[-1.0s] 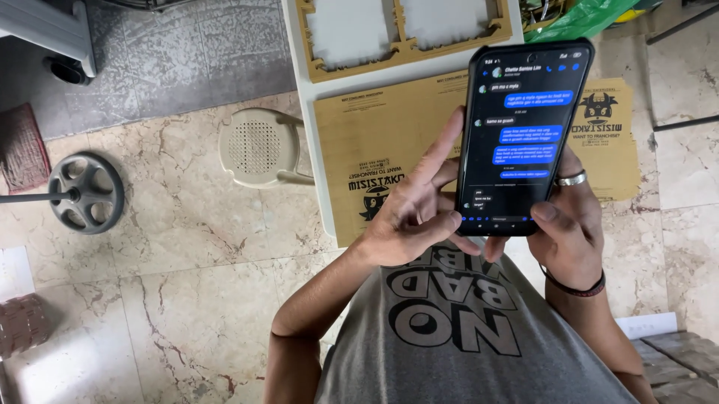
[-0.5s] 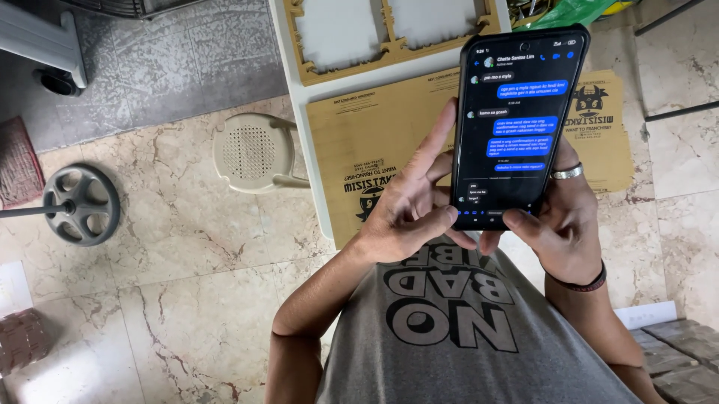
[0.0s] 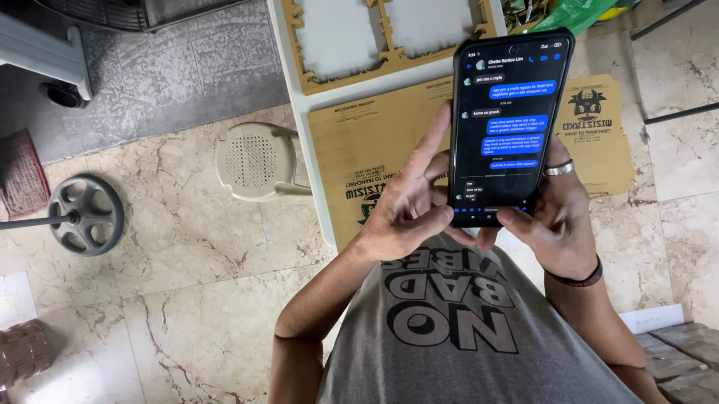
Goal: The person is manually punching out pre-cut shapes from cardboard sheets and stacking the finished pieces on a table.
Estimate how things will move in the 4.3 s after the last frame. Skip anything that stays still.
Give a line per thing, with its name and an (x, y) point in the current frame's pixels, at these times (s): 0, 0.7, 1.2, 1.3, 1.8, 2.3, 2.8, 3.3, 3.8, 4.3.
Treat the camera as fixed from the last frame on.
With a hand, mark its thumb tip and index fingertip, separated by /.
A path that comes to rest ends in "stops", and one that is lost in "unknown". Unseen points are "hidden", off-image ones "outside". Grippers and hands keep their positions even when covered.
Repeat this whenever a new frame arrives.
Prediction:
black smartphone: (507, 130) (513, 129) (506, 130) (505, 132) (491, 132) (486, 130) (490, 135) stops
left hand: (459, 208)/(439, 110) (465, 204)/(447, 105) (462, 201)/(441, 109) (463, 202)/(442, 109) (460, 192)/(435, 110) (449, 198)/(434, 109) (450, 203)/(436, 112) (450, 196)/(435, 116) (445, 201)/(430, 124) (447, 203)/(430, 120)
right hand: (497, 211)/(516, 130) (525, 204)/(523, 129) (501, 196)/(521, 127) (499, 188)/(522, 127) (492, 190)/(510, 118) (489, 194)/(506, 118) (489, 203)/(509, 123) (487, 200)/(505, 123) (502, 177)/(512, 126) (498, 178)/(510, 126)

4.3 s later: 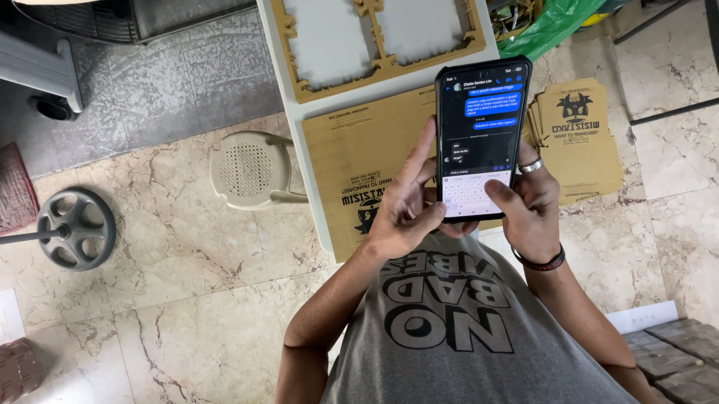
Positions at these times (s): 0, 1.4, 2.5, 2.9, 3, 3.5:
right hand: (494, 180)/(504, 129) (475, 201)/(494, 128) (500, 202)/(503, 127) (501, 202)/(503, 125) (495, 206)/(498, 125) (489, 198)/(489, 140)

